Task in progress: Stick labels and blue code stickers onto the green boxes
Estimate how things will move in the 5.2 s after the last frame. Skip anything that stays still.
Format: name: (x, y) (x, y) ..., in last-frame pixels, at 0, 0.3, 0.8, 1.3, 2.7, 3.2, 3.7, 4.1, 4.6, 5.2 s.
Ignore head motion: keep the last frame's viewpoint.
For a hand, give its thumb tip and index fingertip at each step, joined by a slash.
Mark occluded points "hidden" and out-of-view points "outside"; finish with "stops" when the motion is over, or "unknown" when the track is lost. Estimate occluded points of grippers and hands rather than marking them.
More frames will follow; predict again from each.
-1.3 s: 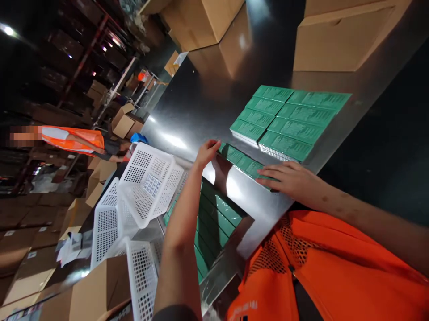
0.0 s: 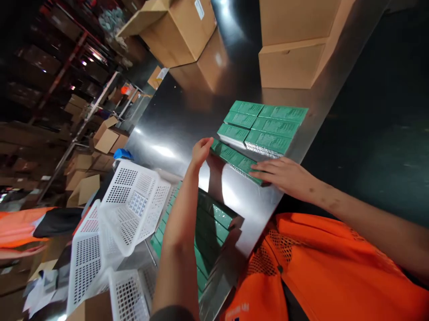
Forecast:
pair of green boxes: (238, 161) (212, 198) (215, 194) stops
pair of green boxes: (255, 138) (255, 138) (255, 138) (248, 146) (219, 185) stops
pair of green boxes: (259, 124) (259, 124) (259, 124) (259, 124) (259, 126) (221, 180) (219, 176) (225, 178) stops
pair of green boxes: (265, 111) (265, 111) (265, 111) (265, 111) (265, 111) (265, 111) (265, 111) (267, 108) (233, 161) (193, 172)
left hand: (211, 139)/(213, 140) (198, 168)/(190, 175) (201, 156)/(194, 154) unknown
right hand: (264, 177)/(248, 176) (234, 215)/(221, 199) (246, 201)/(228, 187) (281, 157)/(261, 157) (300, 132)/(276, 135) (249, 193)/(239, 185) (247, 197)/(237, 178) (301, 120)/(284, 118) (256, 183)/(245, 179) (250, 176)/(240, 165)

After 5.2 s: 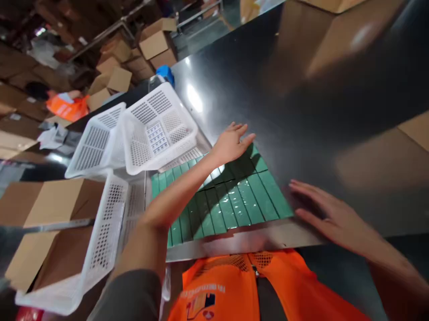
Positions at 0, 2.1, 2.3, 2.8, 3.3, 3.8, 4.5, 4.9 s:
sheet of blue code stickers: (158, 137) hidden hidden (155, 125) (156, 216) (156, 231) (117, 233) (113, 218)
left hand: (249, 137)/(245, 131) (177, 175)/(183, 171) stops

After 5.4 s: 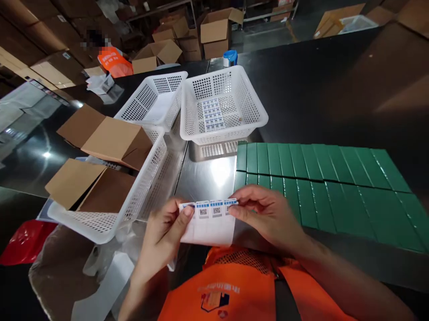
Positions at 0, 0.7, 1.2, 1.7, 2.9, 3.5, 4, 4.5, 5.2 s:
sheet of blue code stickers: (208, 222) (219, 219) (216, 212) (217, 214) (231, 220) (239, 221) (244, 226) (251, 224) (259, 234)
blue code sticker: (231, 209) (238, 210) (240, 187) stops
blue code sticker: (217, 210) (228, 207) (224, 206) (225, 209) (252, 189) stops
blue code sticker: (203, 210) (219, 204) (216, 202) (216, 205) (230, 212) (240, 209) (265, 190) stops
blue code sticker: (188, 209) (210, 202) (208, 201) (208, 203) (220, 209) (227, 208) (230, 212) (238, 212) (281, 192)
left hand: (190, 208)/(186, 220) (213, 196)/(209, 209) (211, 196)/(207, 207) (211, 198)/(207, 209) (225, 205)/(219, 217) (234, 204)/(227, 217) (237, 209)/(227, 223) (244, 210)/(238, 221) (248, 213)/(237, 227)
right hand: (228, 209)/(227, 203) (235, 203)/(234, 198) (239, 180)/(244, 172) (239, 182)/(246, 170) (250, 179)/(255, 185) (249, 205)/(247, 209) (263, 182)/(270, 190) (254, 201)/(255, 191) (281, 183)/(288, 189)

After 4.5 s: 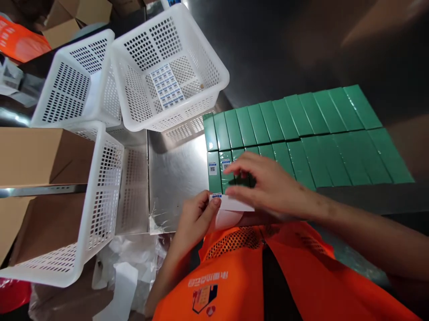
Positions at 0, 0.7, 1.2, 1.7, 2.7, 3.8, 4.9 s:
sheet of blue code stickers: (229, 210) (240, 218) (238, 216) (223, 200) (199, 196) (200, 201) (207, 203)
blue code sticker: (216, 199) (258, 162) (253, 164) stops
blue code sticker: hidden hidden hidden hidden (197, 169) (201, 177) (220, 126)
blue code sticker: hidden hidden hidden hidden (190, 171) (193, 180) (200, 181)
blue code sticker: hidden hidden hidden hidden (179, 173) (182, 181) (189, 182)
left hand: (219, 197)/(217, 209) (224, 199)/(217, 217) (221, 198)/(216, 216) (198, 184)/(204, 179) (184, 171)/(183, 178) (185, 181)/(187, 186) (193, 181)/(194, 186)
right hand: (227, 185)/(226, 172) (254, 154)/(263, 158) (252, 158)/(252, 149) (236, 189)/(229, 184) (205, 121)/(208, 124) (198, 151)/(197, 145) (218, 122)/(221, 122)

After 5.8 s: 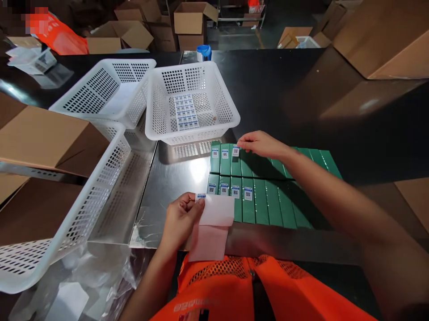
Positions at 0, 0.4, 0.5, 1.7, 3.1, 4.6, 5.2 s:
sheet of blue code stickers: (212, 225) (210, 225) (212, 225) (217, 225) (240, 212) (222, 227) (233, 232)
blue code sticker: (201, 198) (198, 198) (199, 197) (245, 154) stops
blue code sticker: hidden hidden hidden hidden (251, 199) (259, 196) (263, 196)
blue code sticker: hidden hidden hidden hidden (241, 199) (231, 207) (248, 213)
blue code sticker: hidden hidden hidden hidden (232, 198) (223, 206) (231, 207)
blue code sticker: hidden hidden hidden hidden (221, 197) (213, 203) (221, 203)
left hand: (205, 199)/(201, 204) (202, 198)/(199, 203) (203, 198)/(200, 203) (202, 194)/(201, 208) (230, 202)/(221, 196) (218, 206)/(213, 204) (226, 207)/(221, 206)
right hand: (237, 145)/(239, 150) (236, 149)/(239, 152) (236, 149)/(239, 148) (244, 151)/(248, 155) (256, 202)/(243, 196) (260, 189)/(261, 189) (259, 227)/(253, 231)

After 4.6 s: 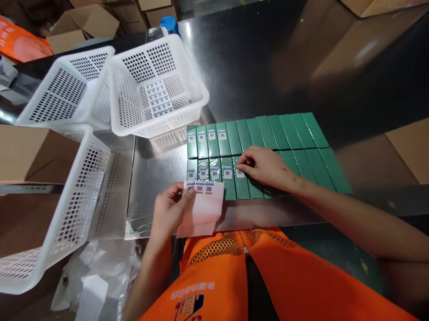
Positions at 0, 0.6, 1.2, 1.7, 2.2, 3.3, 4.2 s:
sheet of blue code stickers: (202, 208) (206, 211) (204, 211) (207, 208) (216, 204) (216, 205) (230, 207)
blue code sticker: (209, 188) (216, 191) (233, 130) stops
blue code sticker: (200, 188) (206, 188) (201, 191) (203, 187) (212, 185) (243, 132) (248, 133)
blue code sticker: (190, 187) (197, 186) (192, 189) (195, 186) (204, 183) (202, 187) (243, 188)
left hand: (194, 189)/(192, 188) (200, 189)/(199, 189) (195, 191)/(195, 191) (197, 188)/(197, 189) (204, 182)/(206, 187) (203, 185)/(205, 189) (207, 181)/(205, 197)
right hand: (240, 165)/(241, 165) (226, 201)/(222, 206) (233, 126)/(237, 129) (230, 132)/(237, 124) (226, 190)/(221, 195) (243, 131)/(255, 106) (249, 186)/(246, 186)

